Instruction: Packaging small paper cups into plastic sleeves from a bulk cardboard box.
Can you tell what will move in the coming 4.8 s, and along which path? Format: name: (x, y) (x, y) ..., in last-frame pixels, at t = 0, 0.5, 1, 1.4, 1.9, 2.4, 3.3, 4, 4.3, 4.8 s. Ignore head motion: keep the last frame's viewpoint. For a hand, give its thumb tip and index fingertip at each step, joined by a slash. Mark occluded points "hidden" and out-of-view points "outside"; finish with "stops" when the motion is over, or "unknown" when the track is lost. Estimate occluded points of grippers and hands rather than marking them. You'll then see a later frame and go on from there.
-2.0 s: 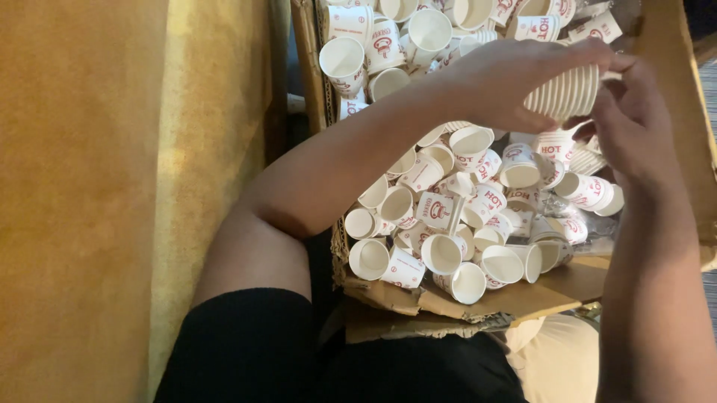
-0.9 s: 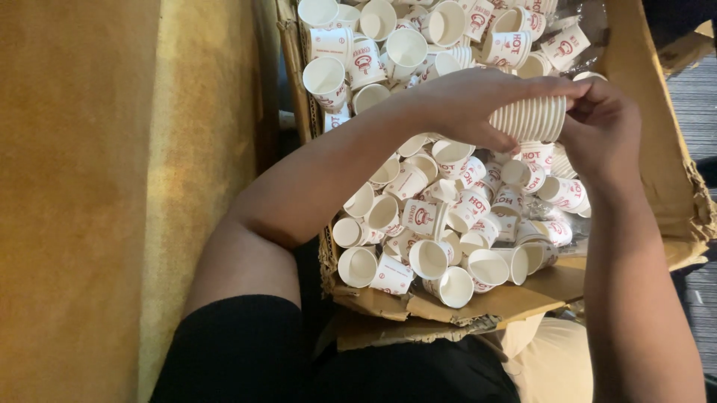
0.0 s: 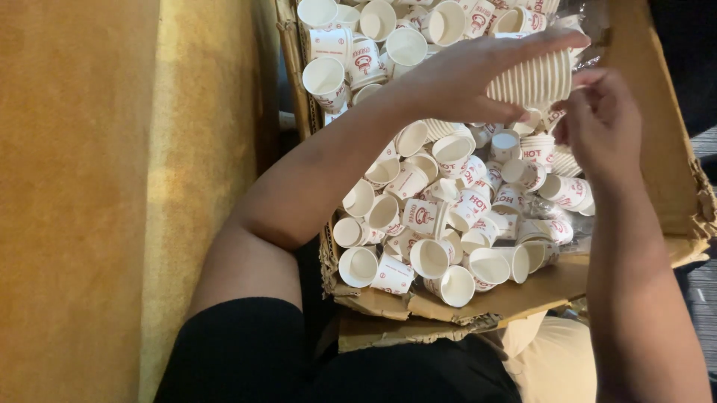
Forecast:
tall stack of paper cups: (527, 82) (534, 72) (534, 78) (496, 104) (515, 50) (515, 106) (526, 96) (534, 91) (536, 78) (516, 113)
left hand: (514, 125)/(586, 40) (534, 112)/(575, 26) (534, 114)/(558, 23) (498, 144)/(566, 63) (536, 100)/(598, 5) (527, 143)/(585, 52) (526, 128)/(582, 46) (517, 133)/(581, 49) (533, 120)/(582, 27) (499, 152)/(561, 63)
right hand: (552, 96)/(559, 88) (479, 105)/(481, 79) (536, 106)/(546, 83) (598, 90)/(601, 86) (519, 115)/(519, 115) (581, 90)/(616, 55) (537, 119)/(579, 81) (585, 84)/(601, 57) (495, 162)/(519, 132) (572, 86)/(609, 66)

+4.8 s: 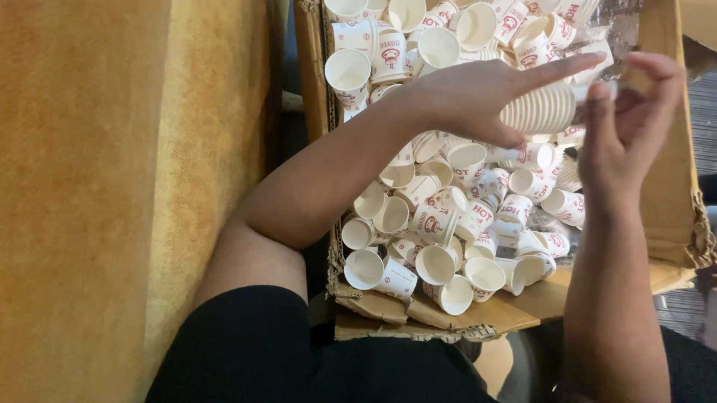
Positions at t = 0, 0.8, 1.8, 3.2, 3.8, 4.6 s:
tall stack of paper cups: (536, 110) (548, 83) (562, 86) (567, 75) (536, 118) (542, 121)
left hand: (515, 147)/(587, 62) (534, 126)/(607, 32) (535, 135)/(624, 39) (540, 129)/(616, 36) (522, 154)/(603, 67) (524, 153)/(618, 66)
right hand: (595, 85)/(634, 69) (580, 104)/(590, 110) (635, 85)/(645, 73) (562, 137)/(585, 100) (607, 92)/(634, 58) (606, 93)/(633, 63)

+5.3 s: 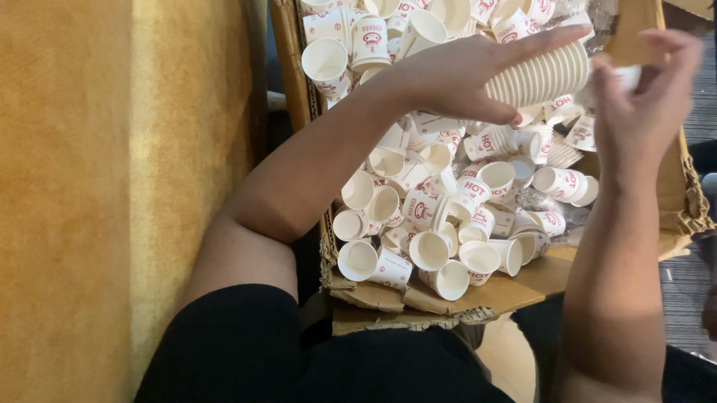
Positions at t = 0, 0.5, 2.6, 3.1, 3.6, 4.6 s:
tall stack of paper cups: (536, 76) (537, 93) (470, 38) (471, 30) (473, 22) (514, 32)
clear printed plastic sleeve: hidden hidden (458, 143) (491, 157) (572, 196) (555, 167)
left hand: (510, 126)/(581, 26) (505, 137)/(587, 46) outside/(477, 5) unknown
right hand: (578, 93)/(624, 55) (625, 86)/(617, 22) (488, 79)/(524, 25) (473, 92)/(487, 76) (459, 115)/(465, 104) (541, 60)/(579, 41)

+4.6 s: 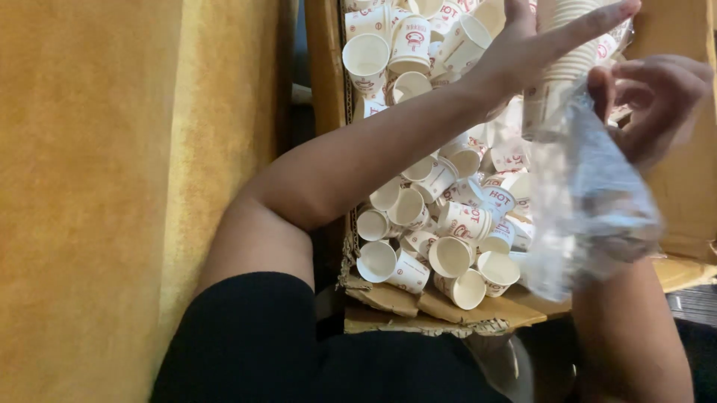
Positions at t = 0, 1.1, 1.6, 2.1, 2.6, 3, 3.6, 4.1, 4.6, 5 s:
tall stack of paper cups: (563, 56) (584, 74) (666, 55) (679, 56) (657, 59) (646, 57) (652, 53) (641, 74) (662, 126) (585, 184)
clear printed plastic sleeve: (588, 196) (637, 65) (693, 74) (698, 56) (674, 45) (653, 37) (652, 34) (660, 57) (683, 149) (581, 209)
left hand: (607, 14)/(580, 2) (577, 1)/(611, 14) (630, 84)/(611, 2) (624, 59)/(639, 32) (607, 19)/(622, 31) (596, 5)/(609, 22) (583, 0)/(602, 23) (598, 52)/(608, 61) (582, 67)/(594, 69) (597, 88)/(587, 98)
right hand: (591, 87)/(633, 74) (556, 91)/(624, 47) (641, 89)/outside (619, 90)/(712, 60) (598, 100)/(690, 70) (605, 98)/(685, 70) (606, 93)/(697, 55) (598, 100)/(672, 60) (664, 129)/(660, 90) (641, 137)/(644, 126)

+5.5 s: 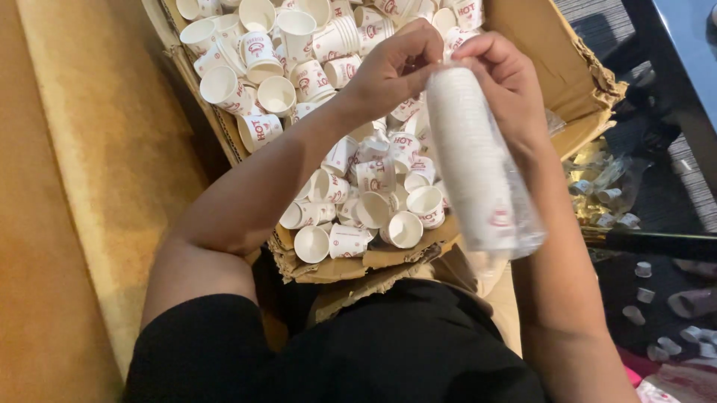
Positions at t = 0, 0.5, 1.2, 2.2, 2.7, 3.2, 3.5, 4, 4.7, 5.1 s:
tall stack of paper cups: (473, 157) (435, 162) (409, 153) (540, 78) (569, 56) (551, 76) (516, 71) outside outside outside
clear printed plastic sleeve: (482, 168) (435, 162) (408, 157) (548, 78) (569, 56) (558, 73) (524, 67) outside outside outside
left hand: (445, 69)/(431, 72) (444, 59)/(440, 66) (457, 110)/(453, 96) (449, 53)/(472, 65) (461, 103)/(478, 99) (461, 104)/(468, 92) (450, 105)/(460, 98) (465, 105)/(476, 78) (464, 110)/(484, 75) (406, 58)/(414, 12)
right hand: (463, 63)/(458, 59) (454, 80)/(450, 77) (469, 78)/(469, 76) (466, 93)/(489, 58) (496, 95)/(499, 69) (458, 120)/(487, 76) (453, 129)/(481, 83) outside outside outside

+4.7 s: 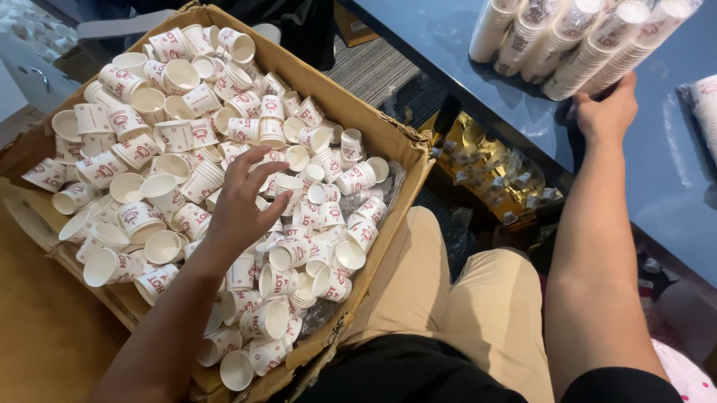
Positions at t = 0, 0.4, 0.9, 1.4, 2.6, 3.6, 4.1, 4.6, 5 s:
tall stack of paper cups: (636, 47) (487, 113) stops
clear printed plastic sleeve: (636, 47) (487, 113) stops
short stack of paper cups: hidden hidden (269, 196) (252, 192) (233, 193) (228, 178) (255, 190) (246, 185) (242, 187)
few nested paper cups: (352, 144) (352, 144) (352, 144) (352, 144) (352, 144) (352, 144) (339, 142) (327, 140) (329, 141)
left hand: (289, 195)/(285, 166) (218, 183)/(199, 154) (267, 231)/(255, 184) (252, 215)/(256, 181) (242, 202)/(233, 166) (256, 189)/(230, 166) (275, 211)/(253, 163) (272, 198)/(246, 173) (270, 199)/(246, 167)
right hand: (577, 92)/(620, 64) (573, 112)/(631, 89) (318, 209)/(307, 169) (301, 194)/(306, 151) (295, 159)/(301, 130) (290, 186)/(301, 156) (261, 193)/(262, 149) (307, 188)/(300, 165) (293, 170)/(310, 133)

